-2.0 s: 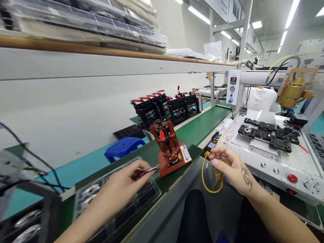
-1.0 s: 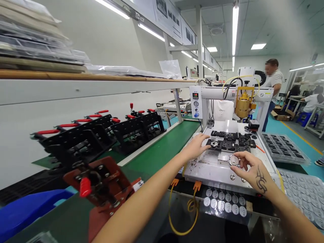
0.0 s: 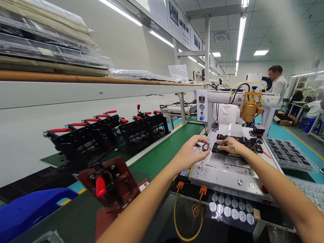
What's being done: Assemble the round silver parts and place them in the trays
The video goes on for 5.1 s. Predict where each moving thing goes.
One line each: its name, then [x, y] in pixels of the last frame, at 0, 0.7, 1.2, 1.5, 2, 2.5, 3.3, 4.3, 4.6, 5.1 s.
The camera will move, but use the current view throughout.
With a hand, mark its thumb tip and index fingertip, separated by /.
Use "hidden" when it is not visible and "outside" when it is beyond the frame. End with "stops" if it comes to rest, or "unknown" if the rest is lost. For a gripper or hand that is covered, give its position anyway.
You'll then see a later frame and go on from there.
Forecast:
round silver watch case: [220, 146] [224, 135] stops
round silver watch case: [206, 146] [215, 199] [246, 222] [246, 220] [248, 219] [233, 224] [232, 229] [233, 234] [232, 232] [218, 219]
thin silver disc: hidden hidden hidden hidden [269, 226] [249, 225] [241, 232] [234, 234] [232, 231] [218, 219]
left hand: [207, 151]/[208, 144] [215, 209]/[216, 196] [246, 234]/[253, 221] [246, 232]/[251, 220] [250, 232]/[248, 215] [234, 227]/[232, 216] [229, 227]/[233, 218] [233, 232]/[237, 223] [234, 238]/[234, 225] [218, 225]/[214, 213]
right hand: [218, 149]/[220, 148] [282, 186]/[290, 188] [254, 216]/[249, 210] [258, 226]/[252, 226] [269, 225]/[265, 221] [250, 221]/[252, 226] [243, 226]/[248, 239] [238, 230]/[243, 242] [235, 232]/[242, 241] [221, 222]/[224, 225]

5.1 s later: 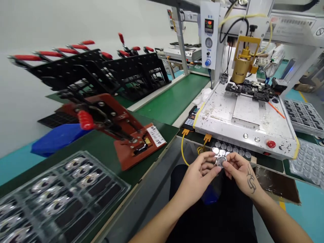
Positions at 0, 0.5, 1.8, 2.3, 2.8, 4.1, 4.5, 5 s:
round silver watch case: [221, 161] [196, 164] [152, 138] [136, 148] [139, 149] stops
round silver watch case: [140, 147] [140, 147] [137, 145] [47, 185] [44, 189] outside outside outside
thin silver disc: [221, 161] [188, 169] [135, 143] [115, 154] [91, 163] hidden hidden hidden
red-handled press lever: [86, 120] [86, 120] [86, 120] [86, 120] outside [85, 119] stops
left hand: [220, 165]/[216, 156] [190, 162]/[190, 162] [138, 150]/[135, 148] [32, 198]/[40, 183] outside unknown
right hand: [222, 162]/[224, 165] [200, 171]/[190, 158] [152, 143]/[149, 137] [138, 151]/[133, 147] outside [140, 219]/[140, 206] [151, 214]/[153, 200] [176, 195]/[177, 188]

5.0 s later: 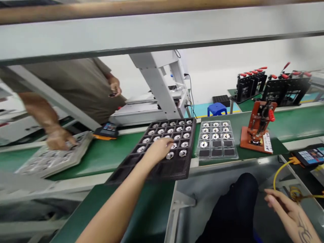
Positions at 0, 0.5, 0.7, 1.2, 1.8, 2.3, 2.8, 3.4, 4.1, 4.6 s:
round silver watch case: [204, 144] [215, 136] [273, 160] outside hidden outside outside stops
left hand: [176, 144]/[177, 146] [218, 141]/[216, 141] [264, 155]/[270, 161] outside outside outside outside outside outside outside
right hand: [268, 198]/[264, 192] [295, 211]/[285, 203] [297, 193]/[292, 178] outside unknown

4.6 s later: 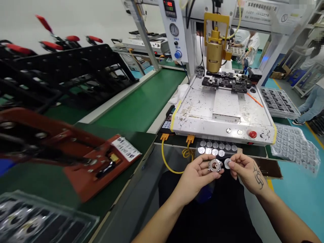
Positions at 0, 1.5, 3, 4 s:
round silver watch case: [215, 165] [211, 172] [174, 170] [122, 155]
thin silver disc: [228, 163] [210, 173] [171, 173] [120, 156]
left hand: [221, 175]/[215, 159] [210, 174]/[214, 162] [155, 178]/[158, 172] [49, 182]/[50, 187]
right hand: [229, 162]/[230, 163] [215, 169]/[219, 175] [178, 177]/[166, 168] [123, 162]/[116, 155]

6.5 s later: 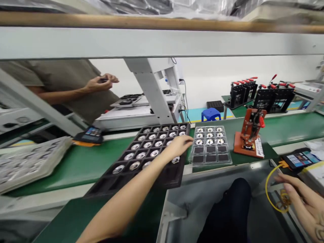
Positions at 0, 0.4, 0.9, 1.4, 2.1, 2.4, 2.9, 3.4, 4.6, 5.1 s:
round silver watch case: [221, 141] [220, 140] [313, 184] outside outside outside outside outside stops
left hand: [191, 142]/[193, 142] [223, 138]/[221, 136] [299, 179]/[306, 186] outside outside outside outside outside outside outside

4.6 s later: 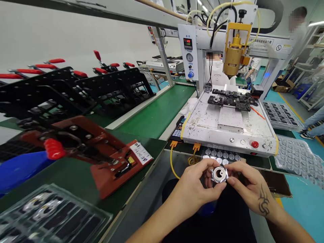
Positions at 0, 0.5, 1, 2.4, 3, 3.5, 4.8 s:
round silver watch case: [219, 175] [220, 178] [220, 182] [209, 167] [221, 164] [223, 167] [211, 175]
thin silver disc: hidden hidden hidden hidden hidden [236, 169] [224, 176]
left hand: [222, 185]/[221, 171] [225, 191]/[221, 175] [225, 194]/[221, 178] [211, 174]/[211, 163] [221, 173]/[223, 164] [225, 176]/[223, 165] [209, 174]/[214, 168]
right hand: [228, 178]/[223, 170] [229, 182]/[224, 174] [230, 187]/[225, 177] [253, 161]/[248, 158] [227, 167]/[224, 169] [237, 166]/[235, 165] [226, 172]/[230, 179]

